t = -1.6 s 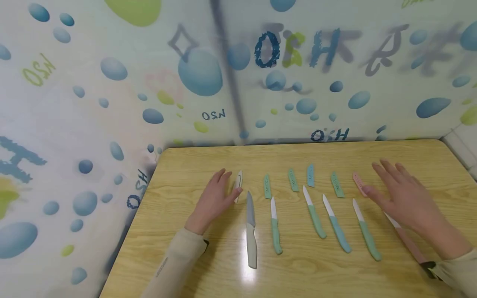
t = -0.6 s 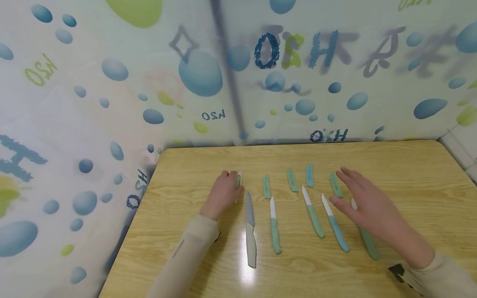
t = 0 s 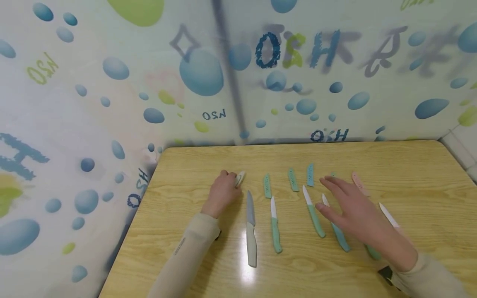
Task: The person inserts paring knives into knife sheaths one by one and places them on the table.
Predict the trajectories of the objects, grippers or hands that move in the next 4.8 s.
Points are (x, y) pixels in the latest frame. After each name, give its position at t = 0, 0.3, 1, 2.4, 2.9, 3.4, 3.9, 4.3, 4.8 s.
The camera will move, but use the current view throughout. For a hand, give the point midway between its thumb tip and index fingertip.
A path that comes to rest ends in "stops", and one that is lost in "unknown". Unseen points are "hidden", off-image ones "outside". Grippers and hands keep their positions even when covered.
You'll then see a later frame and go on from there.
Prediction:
cream-handled steel knife: (251, 229) (251, 229) (251, 229) (256, 225) (273, 210) (290, 206) (302, 212) (307, 212) (308, 216)
cream knife sheath: (239, 180) (236, 180) (226, 171) (219, 171) (218, 170) (229, 175) (237, 183) (245, 187) (251, 188)
left hand: (232, 186) (231, 184) (226, 173) (219, 171) (219, 170) (229, 172) (233, 175) (239, 181) (245, 183)
right hand: (315, 193) (298, 204) (260, 231) (257, 233) (276, 215) (290, 211) (303, 216) (307, 216) (308, 221)

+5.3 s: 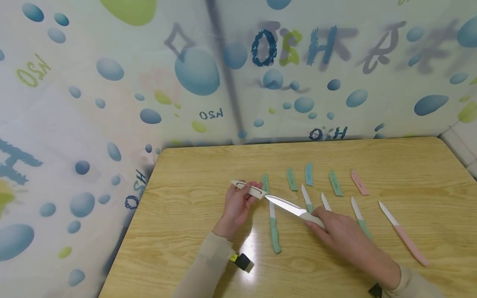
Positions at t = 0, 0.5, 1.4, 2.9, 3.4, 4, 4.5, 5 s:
cream-handled steel knife: (307, 216) (308, 217) (305, 220) (302, 217) (299, 216) (296, 214) (295, 212) (294, 210)
cream knife sheath: (249, 189) (250, 189) (257, 190) (264, 188) (267, 189) (269, 190) stops
left hand: (244, 183) (244, 182) (250, 180) (259, 180) (263, 181) stops
right hand: (306, 221) (306, 222) (304, 224) (301, 223) (297, 222) (293, 221) (291, 219) (290, 217)

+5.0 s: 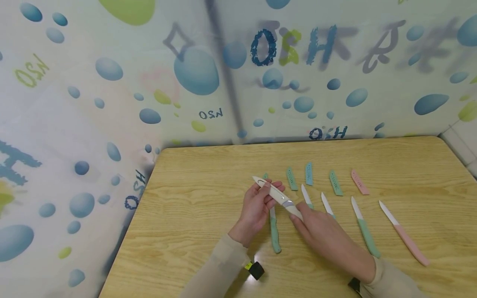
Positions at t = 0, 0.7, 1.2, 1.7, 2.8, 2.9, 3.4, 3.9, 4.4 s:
cream-handled steel knife: (294, 210) (292, 208) (290, 206) (291, 206) (247, 208) (244, 208) (236, 210) (234, 212) (232, 222)
cream knife sheath: (271, 190) (272, 190) (271, 190) (272, 189) (246, 181) (244, 182) (239, 187) (239, 190) (237, 198)
left hand: (266, 181) (267, 181) (267, 182) (269, 184) (242, 177) (240, 179) (236, 185) (234, 186) (234, 179)
right hand: (290, 217) (287, 214) (286, 213) (286, 211) (294, 210) (294, 210) (296, 210) (293, 213) (277, 218)

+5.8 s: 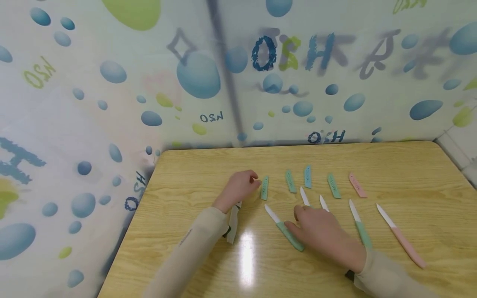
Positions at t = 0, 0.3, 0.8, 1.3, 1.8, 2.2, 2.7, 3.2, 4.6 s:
green-handled paring knife: (283, 228) (283, 228) (283, 228) (283, 228) (283, 228) (282, 227) (282, 227) (285, 225) (303, 213)
green knife sheath: (265, 188) (265, 188) (266, 183) (264, 176) (253, 180) (250, 181) (250, 182) (249, 181) (254, 185)
left hand: (255, 180) (261, 187) (262, 186) (262, 178) (255, 175) (250, 173) (249, 174) (247, 174) (250, 179)
right hand: (289, 225) (296, 221) (298, 222) (292, 223) (282, 226) (280, 231) (281, 231) (286, 229) (297, 219)

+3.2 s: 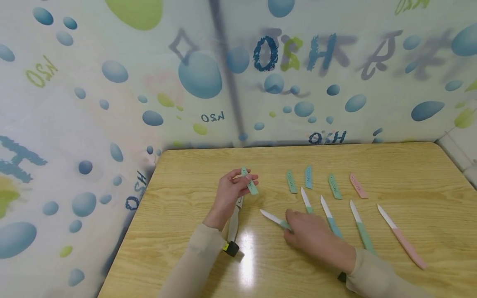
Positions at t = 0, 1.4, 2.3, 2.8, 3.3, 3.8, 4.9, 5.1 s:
green-handled paring knife: (285, 225) (304, 214) (302, 212) (302, 213) (301, 214) stops
green knife sheath: (250, 181) (255, 185) (261, 188) (263, 189) (265, 191) (268, 192) (273, 194) (274, 195)
left hand: (248, 174) (251, 179) (256, 182) (258, 183) (260, 184) (262, 185) (268, 187) (269, 187)
right hand: (286, 229) (298, 219) (296, 216) (296, 216) (295, 217) stops

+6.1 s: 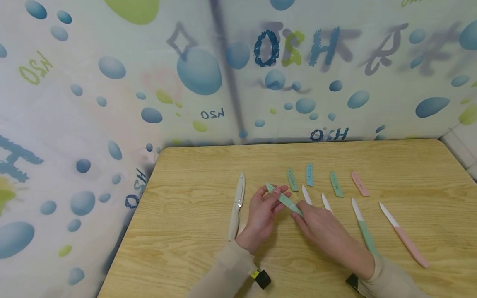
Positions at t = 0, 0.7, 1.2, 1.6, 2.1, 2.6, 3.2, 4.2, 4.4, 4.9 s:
green-handled paring knife: (297, 210) (297, 210) (299, 212) (273, 212) (258, 210) (255, 210) (255, 214) (255, 219) stops
green knife sheath: (279, 195) (280, 195) (280, 195) (262, 188) (256, 186) (257, 188) (256, 193) (257, 197) (257, 197) hidden
left hand: (274, 188) (275, 188) (274, 186) (256, 179) (253, 177) (253, 180) (252, 186) (269, 172) (277, 171) (286, 168)
right hand: (291, 214) (291, 214) (289, 214) (289, 217) (292, 218) (294, 218) (294, 218) (313, 213) (317, 214) (318, 214)

